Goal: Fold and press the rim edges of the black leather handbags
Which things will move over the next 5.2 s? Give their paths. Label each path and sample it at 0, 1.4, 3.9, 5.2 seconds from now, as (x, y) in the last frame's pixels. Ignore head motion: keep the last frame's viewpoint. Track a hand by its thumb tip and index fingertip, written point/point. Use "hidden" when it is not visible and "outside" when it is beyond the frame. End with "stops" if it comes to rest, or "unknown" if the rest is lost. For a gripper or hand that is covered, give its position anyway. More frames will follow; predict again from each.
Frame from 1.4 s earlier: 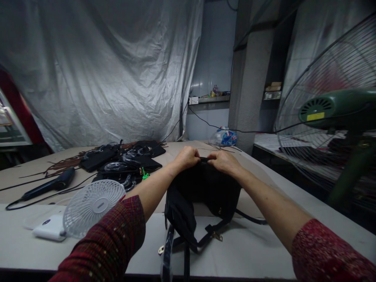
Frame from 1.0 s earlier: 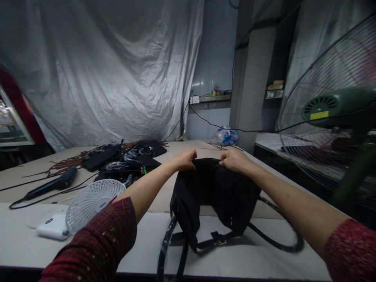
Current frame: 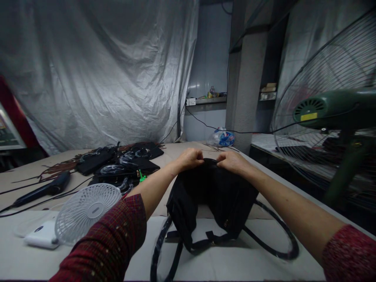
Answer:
black leather handbag with looped handles: (211, 201) (208, 202) (219, 199) (207, 204)
left hand: (202, 162)/(202, 161) (198, 165)/(197, 163) (188, 172)/(187, 178) (185, 190)/(187, 183)
right hand: (218, 165)/(216, 163) (203, 162)/(200, 161) unknown

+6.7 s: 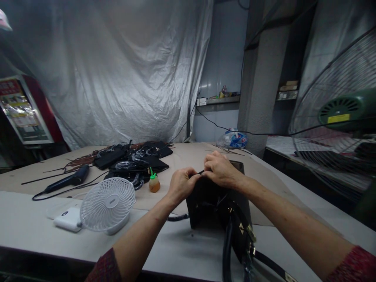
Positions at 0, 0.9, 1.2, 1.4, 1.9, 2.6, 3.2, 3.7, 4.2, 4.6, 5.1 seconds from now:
black leather handbag with looped handles: (219, 204) (220, 201) (219, 202) (218, 202) (218, 201) (217, 198) (217, 197) (217, 198) (216, 197) (217, 197) (207, 199)
left hand: (200, 176)/(198, 180) (199, 177)/(199, 182) (197, 176)/(196, 180) (197, 175)/(198, 176) (211, 169)/(208, 172) (211, 170)/(209, 172) (209, 168)/(207, 170) (211, 166)/(213, 165) (213, 166)/(215, 164) (220, 166)/(216, 165) (204, 162)/(201, 161)
right hand: (205, 173)/(208, 176) (219, 169)/(221, 170) (218, 168)/(219, 169) (217, 167)/(217, 168) (220, 166)/(220, 166) (225, 165)/(226, 165) (228, 164)/(225, 164) (225, 163)/(223, 163) (224, 163)/(224, 164) (226, 163)/(226, 165) (220, 163)/(226, 160)

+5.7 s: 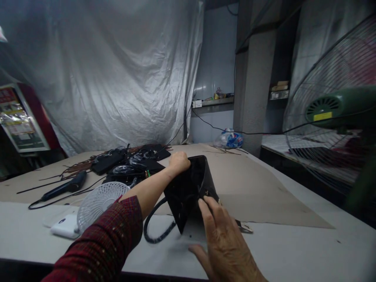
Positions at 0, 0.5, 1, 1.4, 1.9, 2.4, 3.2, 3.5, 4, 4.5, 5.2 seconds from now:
black leather handbag with looped handles: (190, 192) (204, 189) (207, 193) (208, 190) (205, 191) (205, 191) (202, 190) (202, 190) (202, 190) (209, 196) (211, 196)
left hand: (186, 162)/(184, 160) (176, 167)/(177, 161) (204, 175)/(207, 172) (203, 167)/(204, 166) (202, 165)/(202, 164) (199, 163)/(198, 163) (197, 162)/(196, 162) (197, 162)/(196, 162) (196, 162)/(195, 163) (191, 170)/(193, 159) (195, 164)/(194, 164)
right hand: (198, 237)/(199, 201) (244, 193)/(235, 186) (240, 191)/(233, 186) (236, 184)/(235, 186) (225, 170)/(230, 163) (227, 166)/(227, 164) (218, 164)/(217, 163) (217, 164)/(218, 165) (208, 163)/(208, 164) (209, 167)/(212, 170) (213, 166)/(215, 170)

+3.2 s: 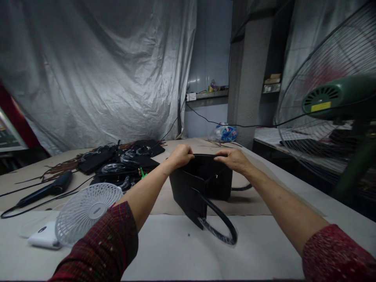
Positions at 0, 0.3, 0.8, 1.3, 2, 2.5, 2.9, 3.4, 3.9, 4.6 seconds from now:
black leather handbag with looped handles: (200, 186) (199, 186) (199, 186) (207, 193) (210, 192) (209, 192) (209, 193) (209, 191) (211, 191) (213, 191)
left hand: (194, 157)/(193, 157) (194, 157)/(192, 158) (192, 157)/(191, 158) (187, 165)/(189, 154) (191, 159)/(190, 159) (189, 159)/(189, 159) (190, 159)/(190, 159) (187, 171)/(185, 157) (191, 161)/(191, 157) (191, 157)/(190, 158)
right hand: (216, 159)/(215, 158) (215, 158)/(216, 159) (205, 158)/(205, 159) (207, 161)/(210, 165) (211, 161)/(213, 165) (207, 161)/(206, 163) (201, 160)/(202, 161) (207, 158)/(209, 161) stops

